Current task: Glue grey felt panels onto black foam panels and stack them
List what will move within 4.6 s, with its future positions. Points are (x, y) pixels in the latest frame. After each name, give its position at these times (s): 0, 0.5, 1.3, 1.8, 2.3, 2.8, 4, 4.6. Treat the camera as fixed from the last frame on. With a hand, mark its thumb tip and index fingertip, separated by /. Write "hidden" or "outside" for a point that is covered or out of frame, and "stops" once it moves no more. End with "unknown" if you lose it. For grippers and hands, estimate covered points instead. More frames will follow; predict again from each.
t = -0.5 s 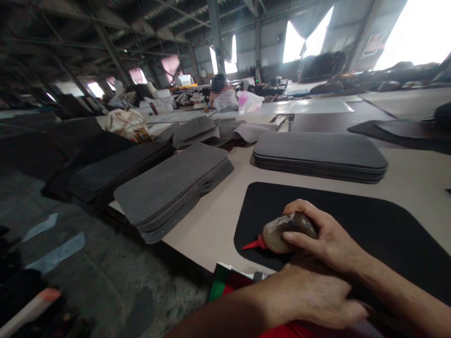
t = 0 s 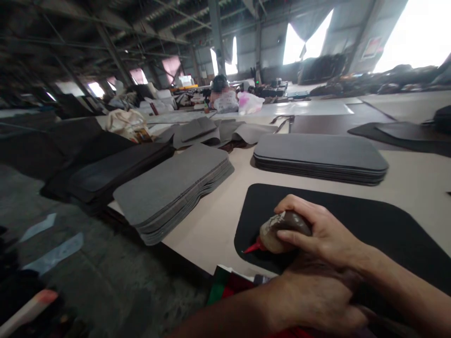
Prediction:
glue bottle with red nozzle: (281, 232) (275, 204) (274, 176) (296, 171) (447, 196) outside outside (279, 238)
left hand: (384, 321)/(377, 277) (390, 322)/(371, 276) (390, 326)/(369, 278) (374, 317)/(362, 278) (368, 314)/(358, 270) (315, 247)/(302, 221) (301, 222)/(296, 214) (298, 209)/(295, 207)
right hand: (280, 230)/(278, 219) (277, 204)/(274, 194) (276, 175)/(275, 167) (302, 170)/(300, 163) outside outside outside (285, 238)/(281, 222)

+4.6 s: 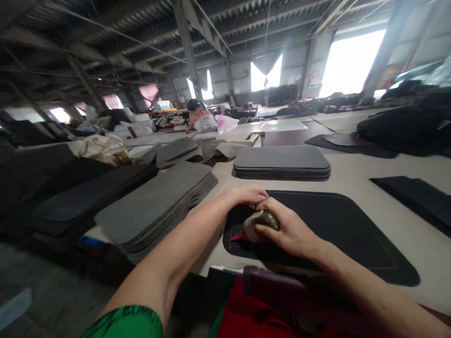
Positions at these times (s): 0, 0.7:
glue bottle with red nozzle: (257, 226) (263, 199)
left hand: (272, 205)/(270, 204) (230, 202)/(236, 200)
right hand: (261, 225)/(257, 214) (263, 198)/(266, 194)

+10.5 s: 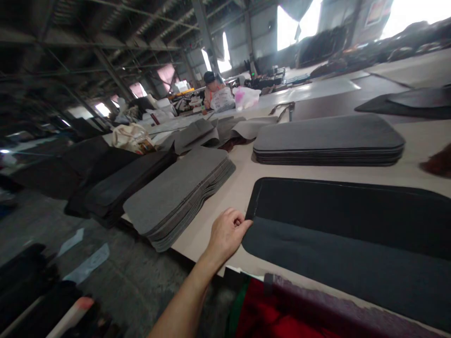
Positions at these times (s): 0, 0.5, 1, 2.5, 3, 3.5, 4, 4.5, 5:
glue bottle with red nozzle: (440, 162) (440, 162) (440, 162) outside (420, 166) (325, 224) (292, 239) (273, 236) (264, 229)
narrow dark grey felt strip: (349, 268) (351, 268) (334, 262) stops
left hand: (249, 221)/(242, 229) (247, 222)/(244, 226) (304, 249)/(302, 234) unknown

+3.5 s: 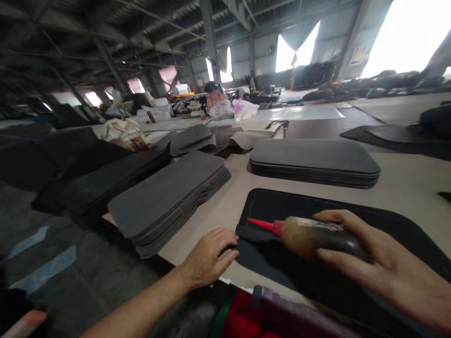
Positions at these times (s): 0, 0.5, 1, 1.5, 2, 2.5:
glue bottle with red nozzle: (317, 239) (289, 252) (271, 248) (264, 241) stops
left hand: (237, 255)/(239, 248) (239, 259)/(242, 237) stops
right hand: (321, 248)/(317, 224) (298, 258)/(296, 248) (282, 251)/(274, 245) (273, 242)/(270, 244) (269, 236)/(270, 236) (273, 237)/(275, 238)

